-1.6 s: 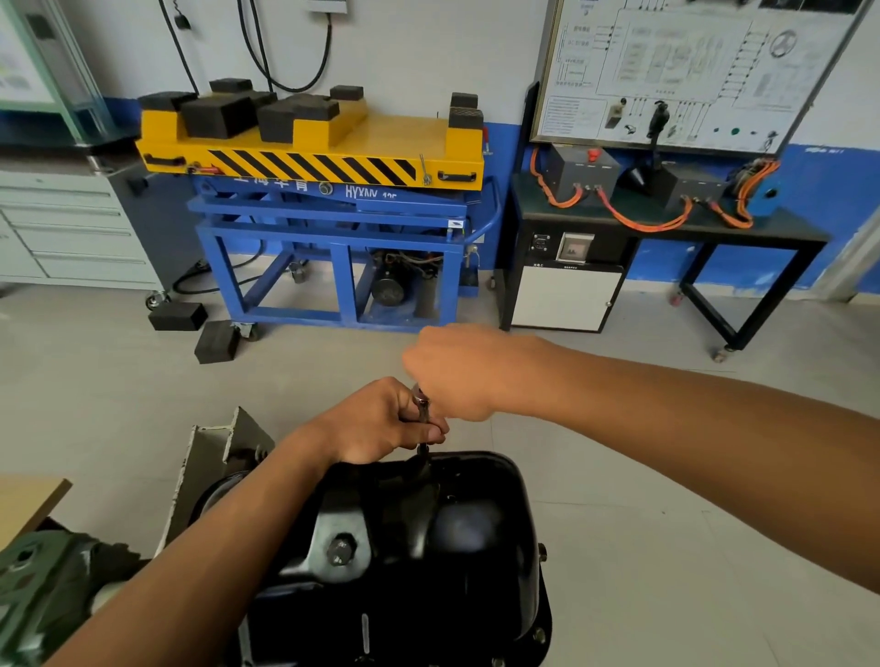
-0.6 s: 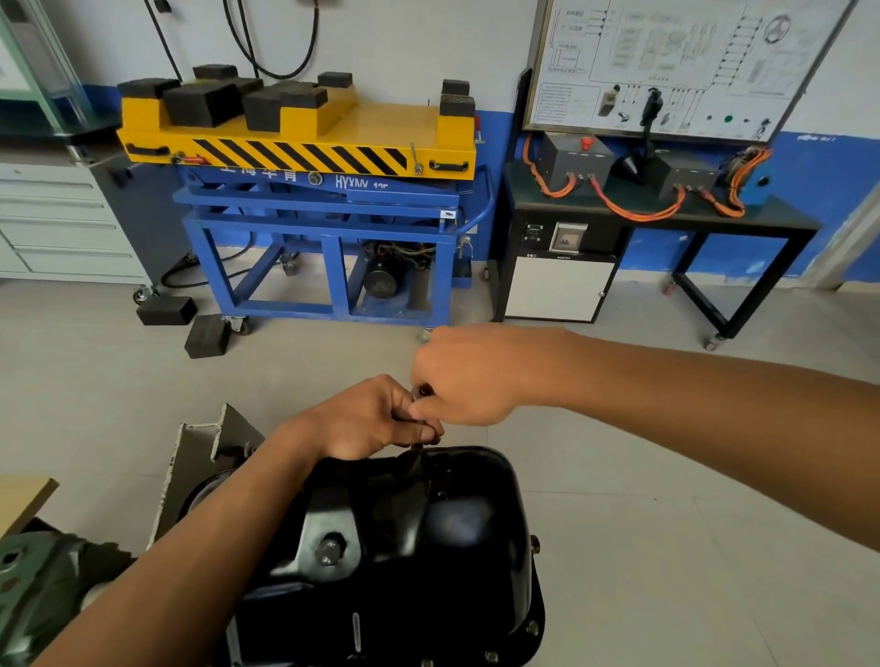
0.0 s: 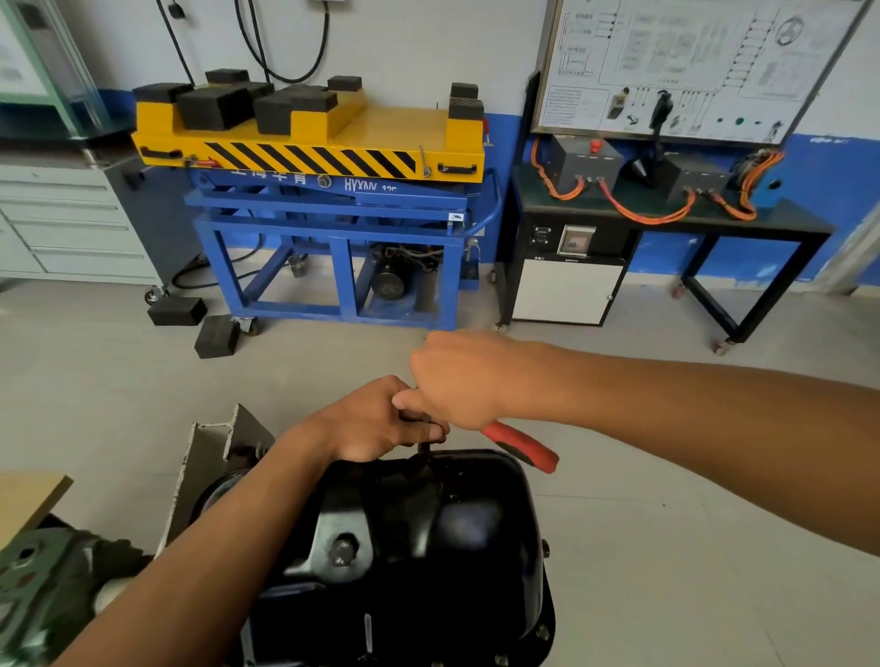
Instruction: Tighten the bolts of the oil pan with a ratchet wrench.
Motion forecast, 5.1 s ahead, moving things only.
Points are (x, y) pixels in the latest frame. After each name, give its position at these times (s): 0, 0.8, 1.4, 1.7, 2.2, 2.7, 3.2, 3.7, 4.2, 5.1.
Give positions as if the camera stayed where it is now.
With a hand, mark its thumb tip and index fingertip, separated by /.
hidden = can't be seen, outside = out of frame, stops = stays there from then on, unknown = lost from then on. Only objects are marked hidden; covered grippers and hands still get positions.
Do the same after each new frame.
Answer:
red-handled ratchet wrench with socket extension: (488, 430) (425, 389) (459, 366) (422, 361) (470, 417) (474, 367) (479, 391) (476, 375) (425, 349) (472, 409)
left hand: (440, 432)/(438, 435) (432, 434)/(442, 435) (428, 439)/(445, 440) (429, 436)/(444, 440) (439, 407)/(436, 420) (441, 421)/(446, 420) (433, 402)/(432, 409) (430, 411)/(435, 420) (435, 417)/(442, 421) (432, 410)/(437, 416)
right hand: (392, 392)/(446, 398) (419, 409)/(441, 396) (463, 372)/(457, 365) (429, 360)/(412, 348) (495, 464)/(481, 431) (499, 345)/(489, 343) (525, 400)/(531, 406) (523, 368)/(516, 362) (432, 312)/(410, 314) (519, 437)/(535, 443)

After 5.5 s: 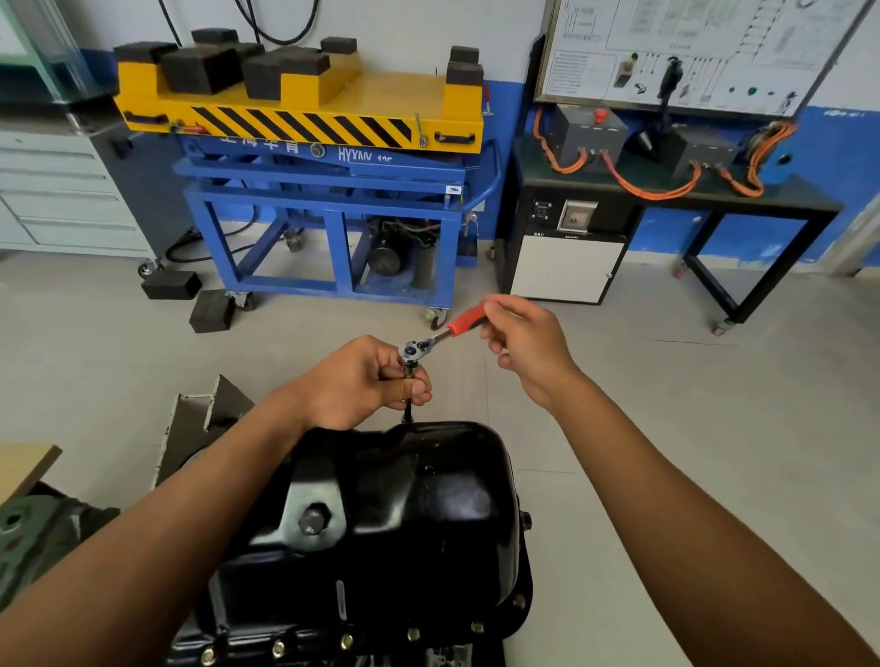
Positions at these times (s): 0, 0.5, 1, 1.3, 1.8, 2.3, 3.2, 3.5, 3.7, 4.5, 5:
red-handled ratchet wrench with socket extension: (450, 330) (421, 319) (448, 387) (460, 379) (437, 325) (465, 347) (470, 345) (440, 325) (440, 326) (440, 377) (452, 331)
left hand: (418, 389)/(426, 393) (412, 384)/(419, 394) (418, 379)/(413, 383) (417, 388)/(410, 394) (420, 391)/(420, 394) (417, 384)/(413, 392) (419, 390)/(423, 397) (420, 391)/(424, 397) (420, 390)/(420, 399) (410, 378)/(406, 389) (417, 391)/(419, 399)
right hand: (488, 306)/(477, 302) (440, 284)/(425, 286) (479, 418)/(508, 437) (500, 393)/(519, 406) (454, 286)/(446, 291) (508, 331)/(512, 340) (517, 331)/(507, 333) (462, 289)/(449, 295) (462, 292)/(448, 297) (481, 436)/(490, 421) (496, 308)/(474, 301)

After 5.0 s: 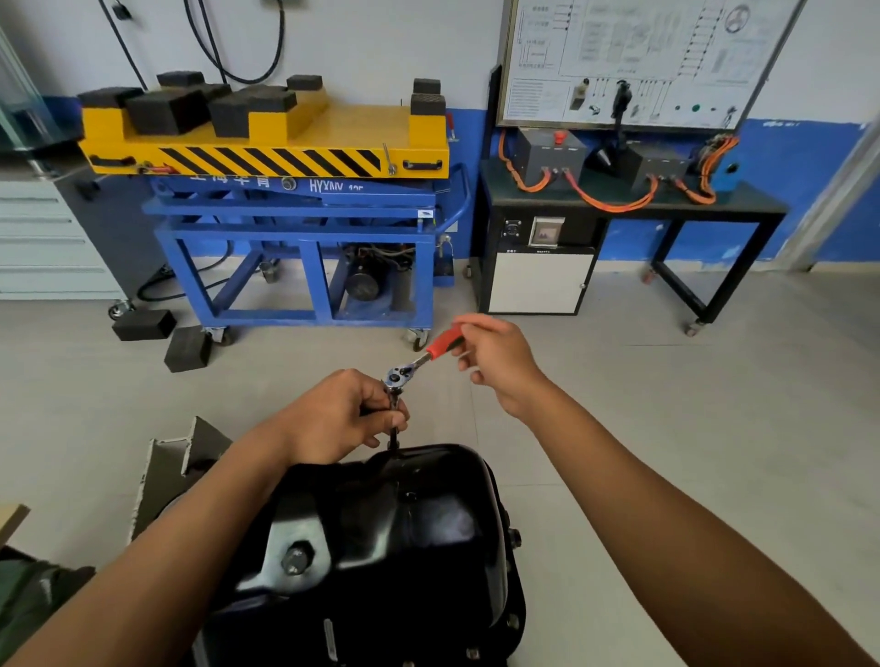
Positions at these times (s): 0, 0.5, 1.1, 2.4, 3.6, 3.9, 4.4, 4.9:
red-handled ratchet wrench with socket extension: (428, 355) (428, 362) (439, 409) (427, 418) (404, 349) (437, 380) (416, 418) (415, 355)
left hand: (397, 417)/(400, 425) (400, 406)/(383, 420) (401, 423)/(392, 429) (399, 419)/(392, 417) (397, 413)/(390, 421) (397, 407)/(384, 415) (392, 412)/(385, 416) (401, 427)/(399, 426)
right hand: (469, 329)/(448, 324) (474, 340)/(467, 340) (486, 435)/(497, 431) (471, 452)/(481, 458) (423, 310)/(417, 320) (487, 371)/(493, 382) (456, 486)/(472, 465) (436, 318)/(427, 317)

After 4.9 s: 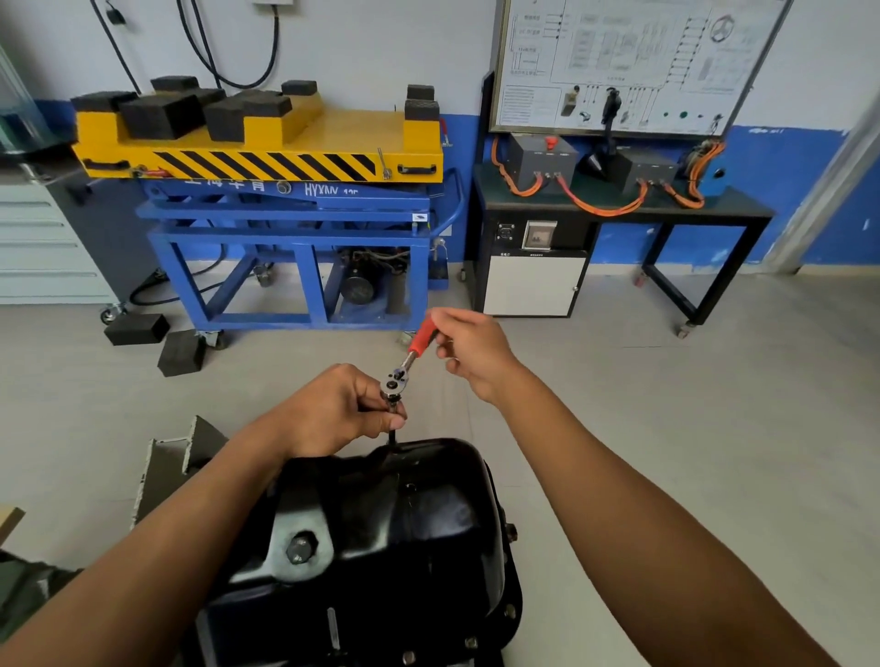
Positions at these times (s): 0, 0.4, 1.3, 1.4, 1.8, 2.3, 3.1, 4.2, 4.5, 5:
red-handled ratchet wrench with socket extension: (413, 353) (411, 350) (444, 396) (445, 383) (395, 353) (446, 404) (442, 372) (446, 406) (429, 412) (491, 362)
left hand: (399, 423)/(397, 422) (391, 409)/(386, 416) (397, 421)/(391, 422) (397, 422)/(390, 423) (399, 427)/(401, 427) (401, 419)/(392, 426) (403, 425)/(403, 425) (402, 422)/(393, 428) (395, 421)/(382, 431) (441, 401)/(439, 403)
right hand: (433, 317)/(423, 317) (446, 322)/(437, 327) (501, 404)/(504, 406) (496, 377)/(495, 377) (402, 308)/(391, 313) (496, 418)/(512, 427) (490, 353)/(482, 354) (493, 422)/(516, 425) (486, 417)/(506, 446) (564, 344)/(558, 356)

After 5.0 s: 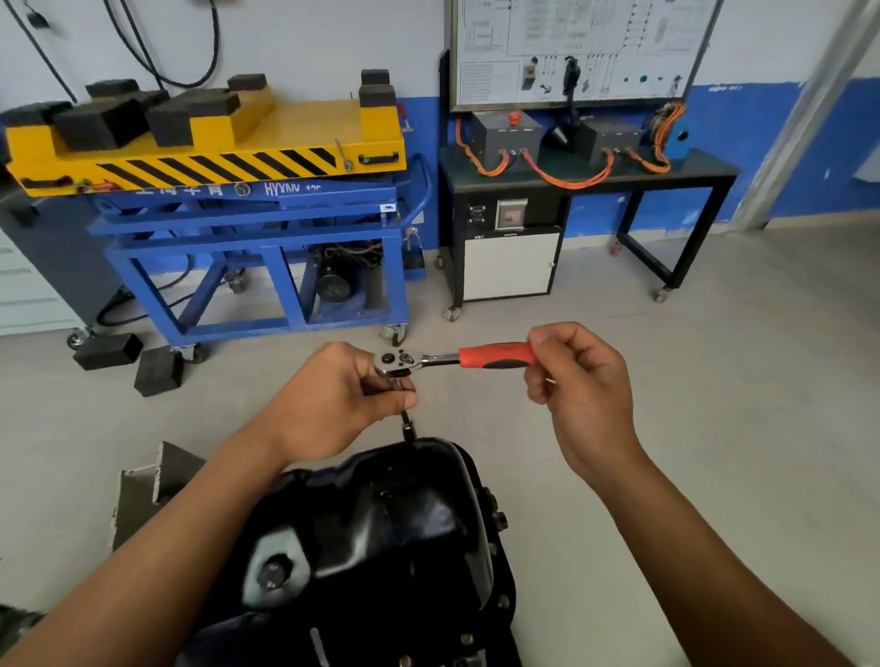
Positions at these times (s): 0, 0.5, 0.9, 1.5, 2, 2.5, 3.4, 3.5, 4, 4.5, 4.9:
red-handled ratchet wrench with socket extension: (458, 358) (476, 371) (475, 369) (466, 364) (462, 363) (463, 367) (462, 421) (473, 402) (435, 346) (453, 431) (475, 396)
left hand: (412, 402)/(410, 404) (431, 406)/(428, 410) (436, 409)/(428, 418) (435, 415)/(416, 421) (428, 408)/(402, 419) (431, 413)/(404, 422) (426, 418)/(421, 421) (425, 421)/(424, 421) (421, 418)/(421, 425) (432, 414)/(426, 419) (424, 423)/(421, 425)
right hand: (530, 331)/(524, 346) (543, 346)/(527, 354) (537, 335)/(520, 340) (514, 317)/(500, 318) (518, 317)/(501, 322) (521, 324)/(505, 327) (501, 455)/(513, 447) (513, 405)/(523, 411) (458, 301)/(444, 311) (472, 486)/(500, 493) (524, 403)/(522, 395)

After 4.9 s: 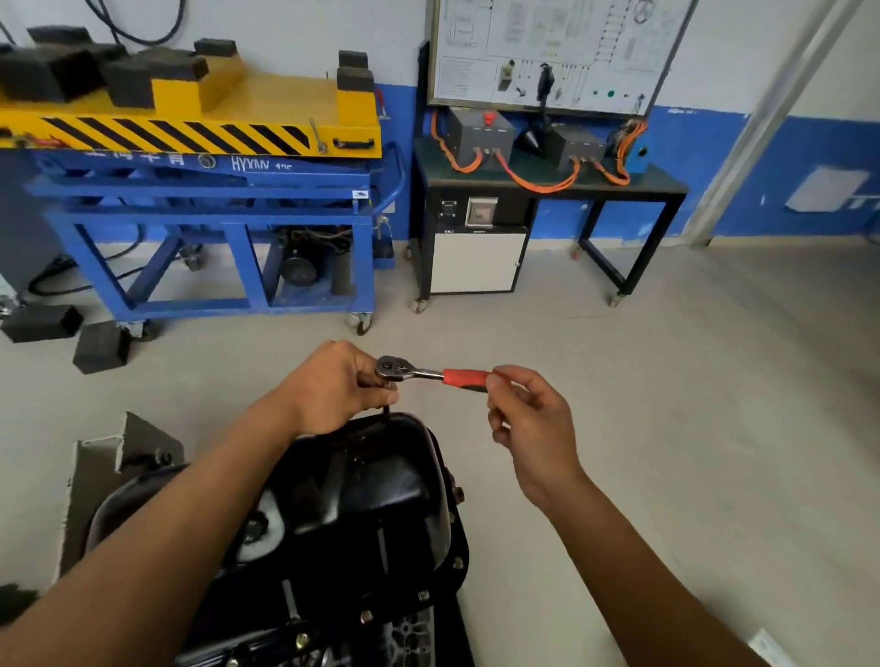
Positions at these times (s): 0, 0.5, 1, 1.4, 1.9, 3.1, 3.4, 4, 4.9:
red-handled ratchet wrench with socket extension: (443, 375) (401, 328) (422, 402) (407, 396) (422, 339) (413, 392) (434, 363) (425, 339) (416, 407)
right hand: (486, 382)/(485, 375) (421, 294)/(410, 290) (455, 454)/(478, 443) (457, 456)/(460, 437) (464, 312)/(454, 316) (454, 421)/(458, 419) (477, 354)/(472, 352) (455, 311)/(449, 308) (442, 467)/(461, 458)

